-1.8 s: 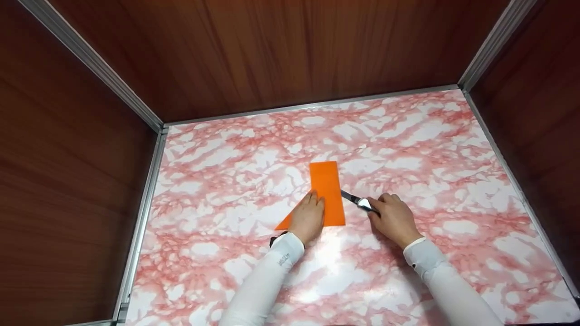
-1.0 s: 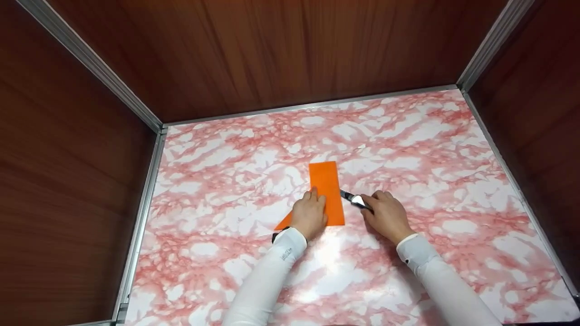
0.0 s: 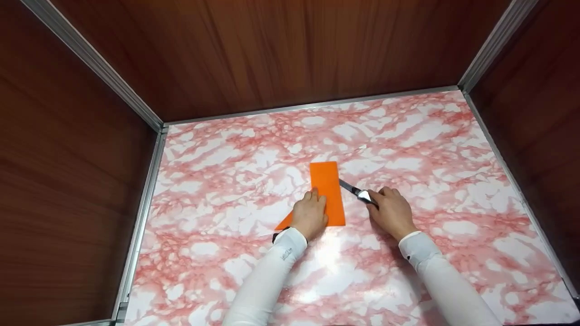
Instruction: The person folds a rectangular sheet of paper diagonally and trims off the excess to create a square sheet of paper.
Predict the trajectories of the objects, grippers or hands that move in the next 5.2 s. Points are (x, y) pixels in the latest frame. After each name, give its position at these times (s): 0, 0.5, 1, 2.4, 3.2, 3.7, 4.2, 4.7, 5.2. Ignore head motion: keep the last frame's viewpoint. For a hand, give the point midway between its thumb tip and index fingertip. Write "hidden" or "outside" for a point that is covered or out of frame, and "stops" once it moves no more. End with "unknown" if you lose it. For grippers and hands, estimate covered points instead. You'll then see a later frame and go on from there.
knife with black and white handle: (365, 197) (365, 196) (361, 193) (364, 186) (355, 182) (353, 178) (358, 176) (393, 174) (408, 180)
right hand: (371, 195) (371, 195) (367, 192) (369, 183) (361, 179) (359, 177) (365, 174) (397, 173) (413, 178)

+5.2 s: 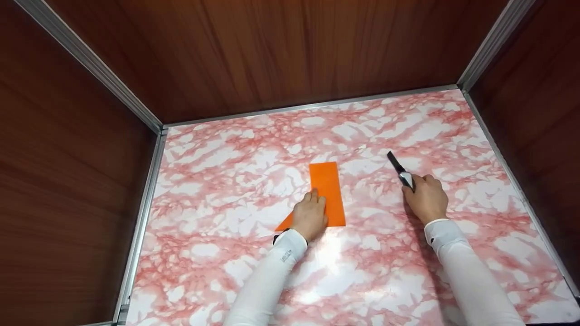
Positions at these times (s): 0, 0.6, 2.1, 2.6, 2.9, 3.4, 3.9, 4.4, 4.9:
large orange paper sheet with diagonal crease: (308, 209) (308, 209) (310, 207) (311, 207) (309, 208) (310, 208) (321, 206) stops
narrow orange paper strip: (327, 193) (327, 193) (326, 193) (325, 193) (325, 193) (327, 194) (344, 193) (371, 188) (371, 188)
left hand: (327, 205) (327, 204) (318, 187) (319, 191) (319, 193) (319, 192) (322, 194) (325, 203) (318, 210)
right hand: (413, 178) (413, 175) (346, 221) (337, 209) (331, 209) (333, 210) (350, 207) (376, 201) (376, 201)

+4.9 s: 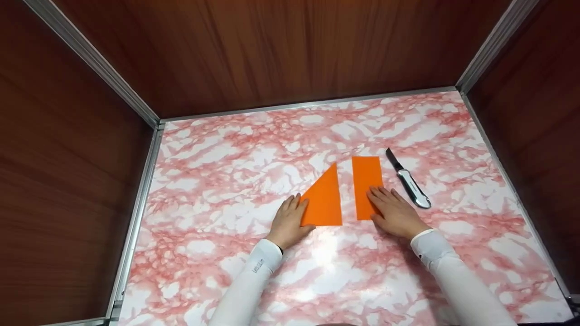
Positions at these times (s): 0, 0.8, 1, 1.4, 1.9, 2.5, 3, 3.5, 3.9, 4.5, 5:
large orange paper sheet with diagonal crease: (320, 203) (321, 203) (321, 202) (319, 199) (319, 197) (321, 197) (324, 196) (325, 197) (326, 198) (327, 200) (330, 194)
right hand: (373, 201) (345, 192) (341, 189) (341, 187) (342, 185) (340, 184) (345, 182) (346, 184) (348, 183) (342, 186) (349, 181)

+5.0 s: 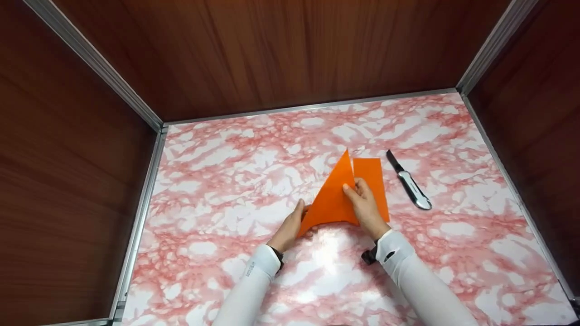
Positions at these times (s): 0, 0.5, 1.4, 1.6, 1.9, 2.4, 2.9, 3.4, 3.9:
left hand: (316, 201) (302, 197) (296, 196) (296, 196) (295, 194) (311, 195) (315, 208) stops
right hand: (349, 183) (355, 183) (350, 185) (349, 184) (349, 184) (348, 184) (342, 188) (320, 201) (336, 178)

